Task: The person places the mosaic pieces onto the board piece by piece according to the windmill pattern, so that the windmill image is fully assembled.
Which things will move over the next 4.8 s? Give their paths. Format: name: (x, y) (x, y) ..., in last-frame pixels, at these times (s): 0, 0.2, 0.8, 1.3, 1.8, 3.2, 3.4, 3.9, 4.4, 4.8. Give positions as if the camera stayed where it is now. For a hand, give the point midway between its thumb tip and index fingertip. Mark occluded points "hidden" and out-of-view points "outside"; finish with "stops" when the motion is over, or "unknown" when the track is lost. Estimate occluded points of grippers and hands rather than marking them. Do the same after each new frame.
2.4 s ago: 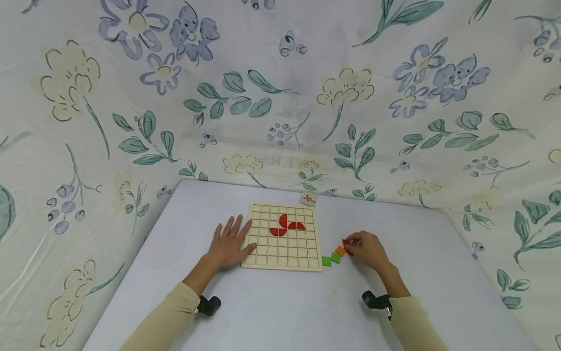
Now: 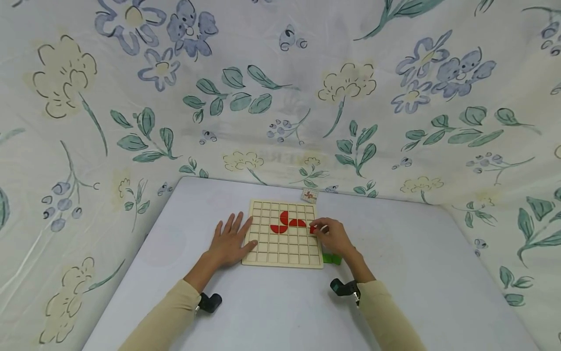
red quarter-circle mosaic piece: (313, 229) (309, 228) (300, 226) (296, 224) (296, 225) (293, 231) stops
right hand: (306, 229) (303, 228) (294, 224) (292, 222) (293, 224) (301, 228) (308, 230) (328, 237) (343, 248) (347, 252)

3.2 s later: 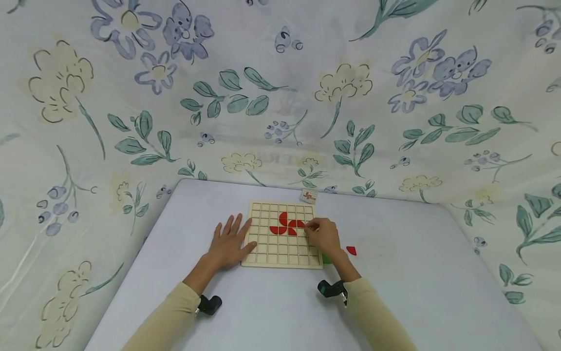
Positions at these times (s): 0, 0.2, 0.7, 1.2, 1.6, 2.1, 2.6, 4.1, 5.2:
red quarter-circle mosaic piece: (352, 251) (352, 251) (351, 250) (350, 249) (354, 251) (350, 246) (326, 235) (292, 238) (291, 239)
right hand: (300, 229) (307, 231) (327, 237) (342, 248) (346, 252) (341, 247) (318, 239) (288, 239) (320, 254)

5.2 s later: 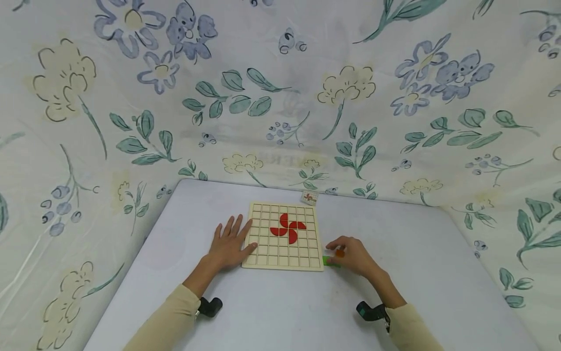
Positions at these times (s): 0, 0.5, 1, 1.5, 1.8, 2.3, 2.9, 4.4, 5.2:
green square mosaic piece: (327, 260) (327, 260) (326, 258) (313, 252) (297, 248) (283, 242) stops
right hand: (321, 255) (323, 263) (322, 261) (309, 255) (293, 250) (278, 243) (276, 242) (310, 252) (336, 256)

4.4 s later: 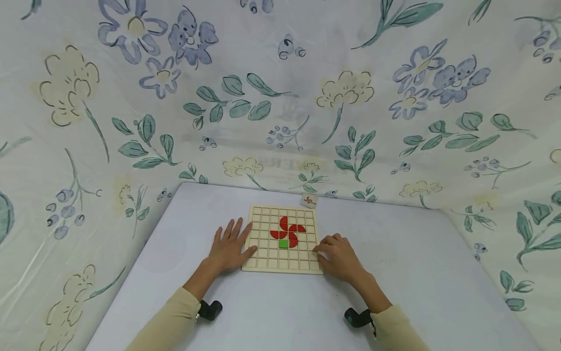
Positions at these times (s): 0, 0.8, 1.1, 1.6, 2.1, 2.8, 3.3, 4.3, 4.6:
orange square mosaic piece: hidden (339, 256) (339, 256) (326, 252) (301, 253) (284, 256) stops
right hand: (310, 255) (335, 259) (334, 260) (320, 257) (295, 256) (279, 261) (277, 259) (301, 264) (312, 266)

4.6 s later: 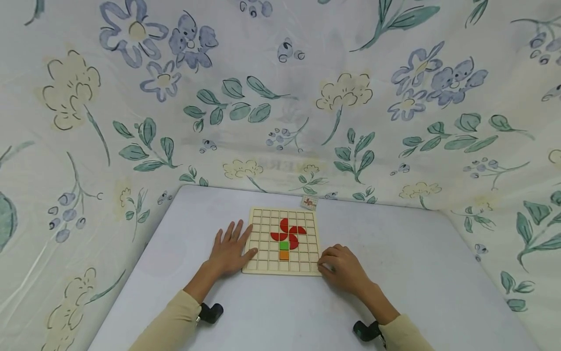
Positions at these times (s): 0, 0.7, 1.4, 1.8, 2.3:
green square mosaic piece: hidden (338, 267) (337, 269) (336, 270) (320, 262)
right hand: (312, 268) (329, 270) (326, 272) (327, 272) (311, 265)

